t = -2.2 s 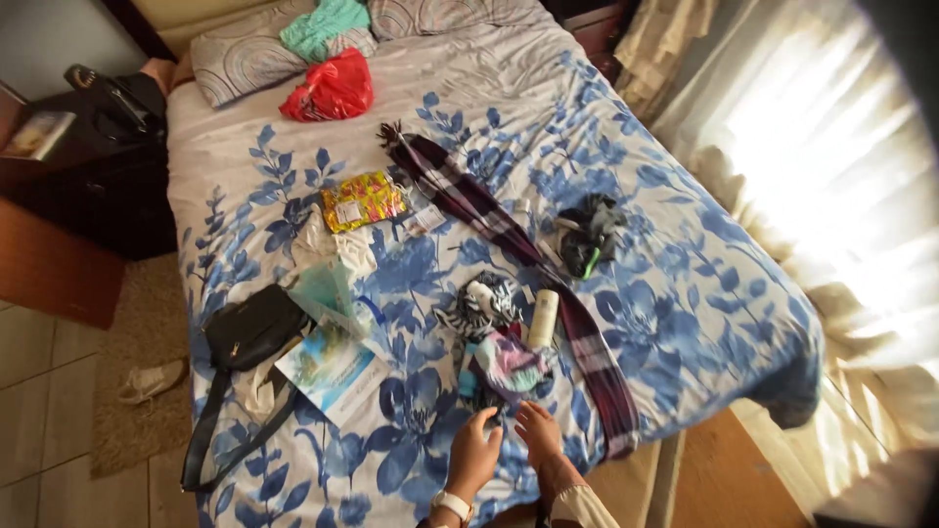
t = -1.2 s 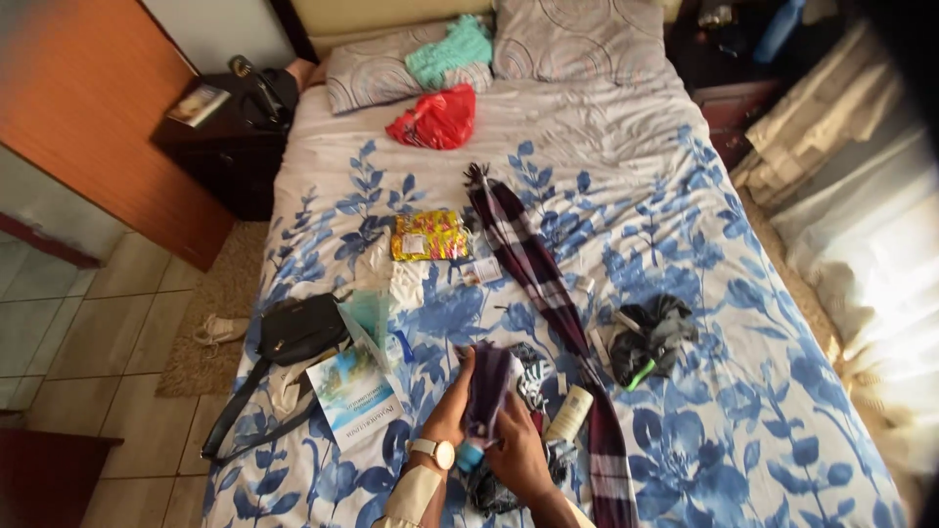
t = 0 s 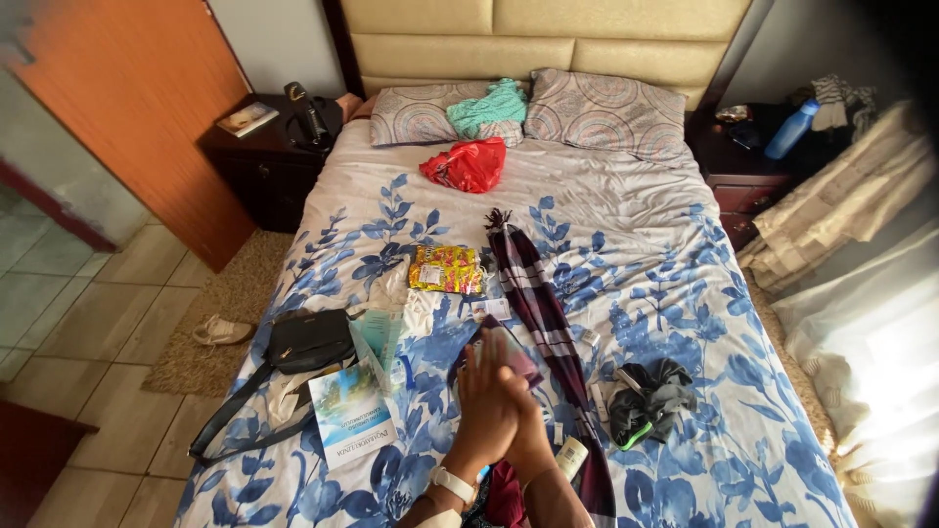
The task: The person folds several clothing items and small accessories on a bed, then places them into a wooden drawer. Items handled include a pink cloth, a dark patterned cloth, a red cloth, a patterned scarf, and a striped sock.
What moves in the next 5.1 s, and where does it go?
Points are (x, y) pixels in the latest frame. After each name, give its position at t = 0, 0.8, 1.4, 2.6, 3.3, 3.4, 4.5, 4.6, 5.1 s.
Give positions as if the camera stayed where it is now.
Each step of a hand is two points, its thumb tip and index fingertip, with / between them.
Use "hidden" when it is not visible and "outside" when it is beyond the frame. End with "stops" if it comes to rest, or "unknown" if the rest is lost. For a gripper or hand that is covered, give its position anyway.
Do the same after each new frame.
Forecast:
purple cloth with pink and mint leaf print: (502, 355) outside outside outside outside outside hidden hidden hidden
left hand: (518, 372)/(485, 330) outside outside outside outside outside outside outside outside
right hand: (523, 373)/(507, 361) (248, 521)/outside outside outside outside outside outside outside outside

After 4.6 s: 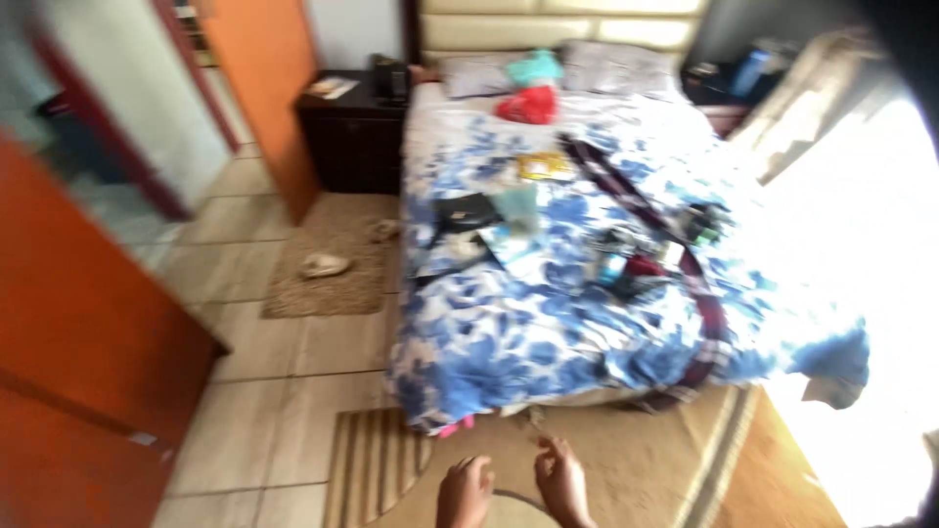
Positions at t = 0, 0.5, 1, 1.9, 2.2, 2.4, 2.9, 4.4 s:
dark red cloth: (644, 267) (644, 267) (644, 267) (675, 190) (671, 157) (660, 152) (647, 174) (709, 107)
left hand: (486, 475)/(486, 460) (624, 378)/(627, 373) (654, 286)/(657, 288) (684, 172)/(662, 168) (645, 156)/(649, 147) (620, 147)/(621, 138) (613, 115)/(613, 122) (744, 34)/(730, 42)
right hand: (539, 460)/(533, 440) (649, 376)/(641, 361) (669, 281)/(667, 283) (682, 141)/(684, 138) (698, 101)/(696, 101) (696, 105)/(693, 109) (689, 159)/(688, 164) (731, 38)/(722, 46)

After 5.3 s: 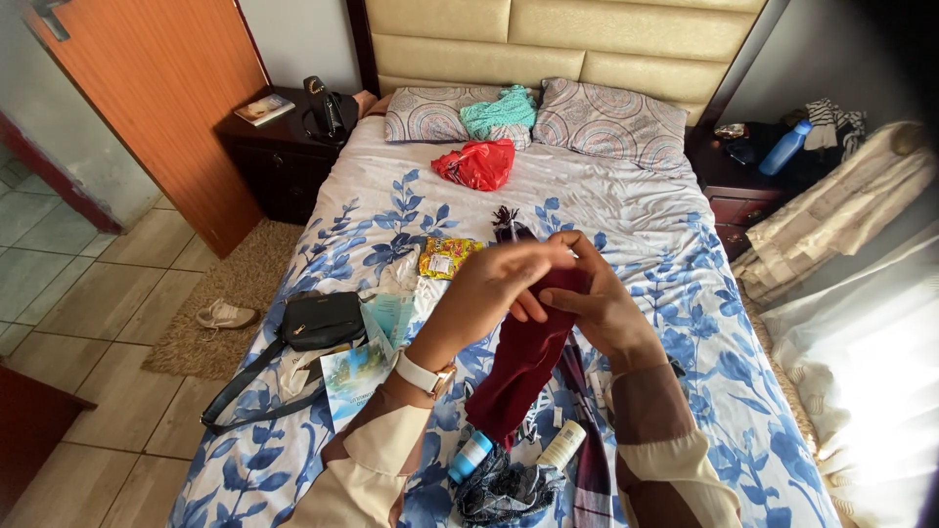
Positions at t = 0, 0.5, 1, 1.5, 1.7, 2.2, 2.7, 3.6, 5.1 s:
dark red cloth: (528, 352) (547, 350) (561, 328) (502, 387) (524, 362) (506, 386) (510, 382) (481, 390) outside
left hand: (540, 253)/(567, 258) (560, 299)/(540, 291) (540, 427)/(548, 396) (531, 354)/(538, 343) (538, 345)/(549, 331) (539, 325)/(538, 320) (528, 299)/(526, 313) (432, 376)/(439, 418) outside
right hand: (545, 297)/(550, 251) (545, 299)/(547, 275) (583, 228)/(597, 210) (577, 321)/(513, 331) (605, 304)/(522, 300) (580, 312)/(517, 316) (516, 380)/(507, 351) (460, 390)/(457, 407) outside

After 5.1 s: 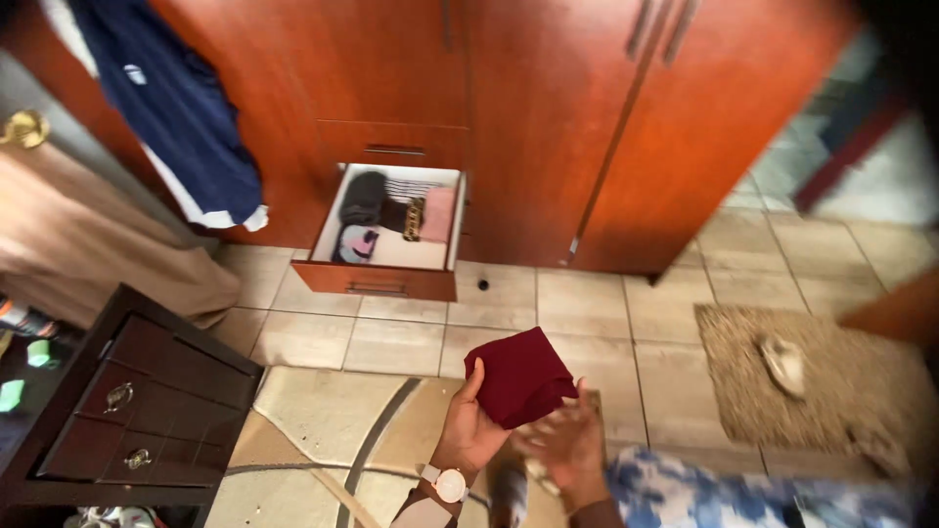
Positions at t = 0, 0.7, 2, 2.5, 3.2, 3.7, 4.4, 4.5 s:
dark red cloth: (521, 377) (434, 266) (351, 240) (332, 243) stops
left hand: (479, 362)/(515, 354) (438, 267)/(433, 266) (350, 260)/(347, 231) (389, 264)/(382, 249) (601, 467)/(629, 452) outside outside outside
right hand: (577, 380)/(570, 420) (447, 249)/(441, 233) (353, 243)/(351, 246) (415, 279)/(421, 268) (603, 514)/(630, 523) outside outside outside

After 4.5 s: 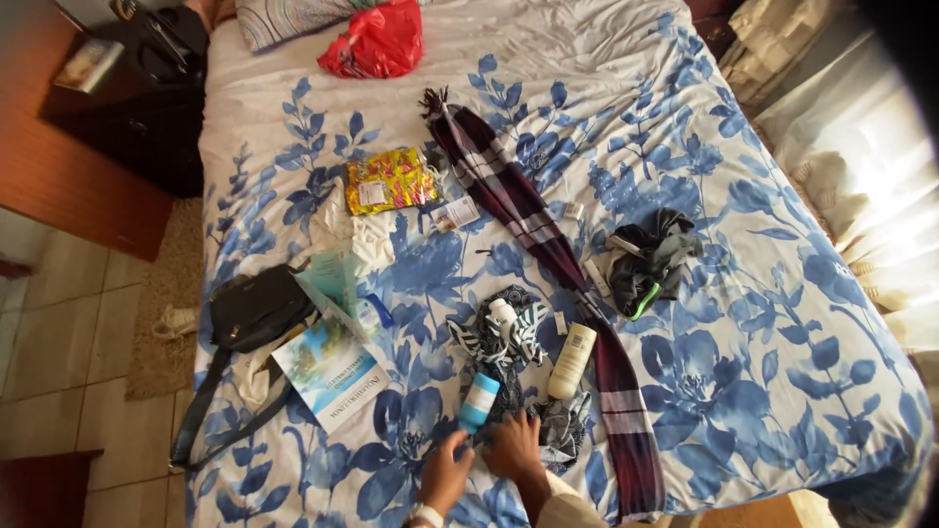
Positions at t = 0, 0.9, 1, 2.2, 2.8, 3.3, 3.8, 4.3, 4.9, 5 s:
small blue bottle: (477, 403) (417, 480) (378, 510) outside outside outside outside outside hidden hidden
small white bottle: (503, 315) (490, 324) (450, 347) outside outside outside outside hidden hidden hidden
dark cloth with circle pattern: (546, 428) (522, 426) stops
left hand: (470, 452)/(469, 435) (428, 485)/(410, 467) (391, 508)/(373, 497) outside outside outside outside outside outside outside
right hand: (490, 437)/(492, 431) (497, 349)/(500, 321) (456, 370)/(454, 333) outside outside outside outside outside outside outside

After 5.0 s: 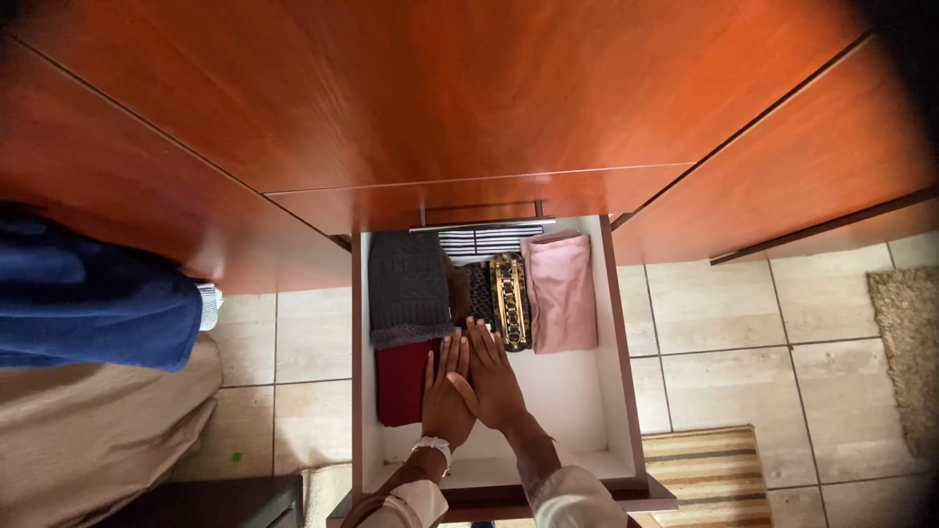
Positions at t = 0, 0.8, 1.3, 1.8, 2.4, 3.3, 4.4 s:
left hand: (475, 378)/(462, 340) (642, 480)/(665, 427) outside outside outside unknown
right hand: (450, 375)/(458, 332) (640, 501)/(682, 450) outside outside outside unknown

